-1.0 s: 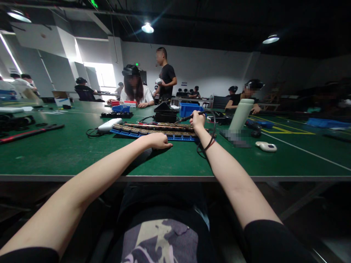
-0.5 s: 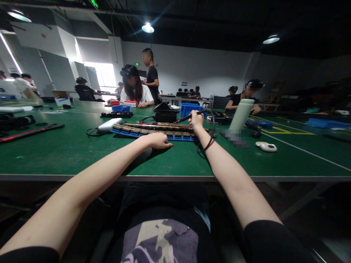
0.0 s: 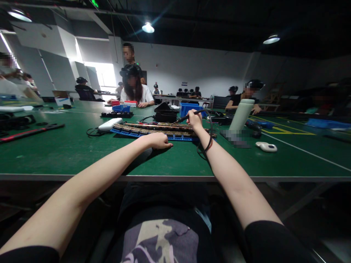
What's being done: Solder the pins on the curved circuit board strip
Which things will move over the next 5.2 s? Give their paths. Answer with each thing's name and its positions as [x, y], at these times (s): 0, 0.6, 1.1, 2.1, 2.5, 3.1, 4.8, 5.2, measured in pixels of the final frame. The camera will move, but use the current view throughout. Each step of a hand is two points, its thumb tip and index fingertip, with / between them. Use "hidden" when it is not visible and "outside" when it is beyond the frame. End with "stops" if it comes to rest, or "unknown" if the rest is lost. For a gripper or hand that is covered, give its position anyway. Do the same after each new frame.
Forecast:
black corded soldering iron: [186, 117] [175, 118] [177, 117] [179, 117] [181, 116] [185, 116] [198, 117] [196, 116]
right hand: [188, 111]/[187, 116] [174, 117]/[174, 120] [176, 115]/[176, 119] [178, 114]/[178, 119] [180, 113]/[181, 118] [185, 112]/[186, 116] [199, 111]/[196, 115] [199, 112]/[195, 116]

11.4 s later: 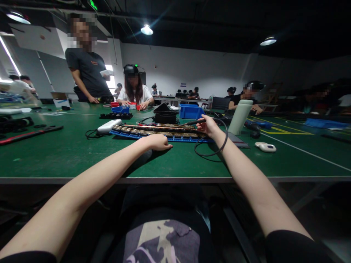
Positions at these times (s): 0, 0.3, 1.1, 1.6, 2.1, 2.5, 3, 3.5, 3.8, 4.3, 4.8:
black corded soldering iron: [199, 121] [198, 122] [197, 122] [198, 122] [198, 122] [198, 122] [199, 122] [210, 117] [207, 119] [204, 120] [202, 122]
right hand: [202, 116]/[199, 120] [201, 118]/[199, 120] [200, 118]/[198, 121] [200, 118]/[198, 121] [200, 118]/[199, 121] [201, 118]/[199, 121] [202, 117]/[200, 120] [216, 112]/[213, 115] [213, 114]/[210, 117] [208, 115]/[205, 119] [205, 118]/[203, 120]

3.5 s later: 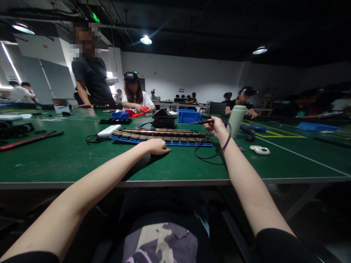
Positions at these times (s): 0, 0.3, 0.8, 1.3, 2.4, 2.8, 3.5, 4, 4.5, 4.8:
black corded soldering iron: [206, 122] [204, 124] [200, 125] stops
right hand: [211, 117]/[208, 120] [208, 119]/[205, 122] [204, 120]/[201, 123] [202, 122]/[200, 124] stops

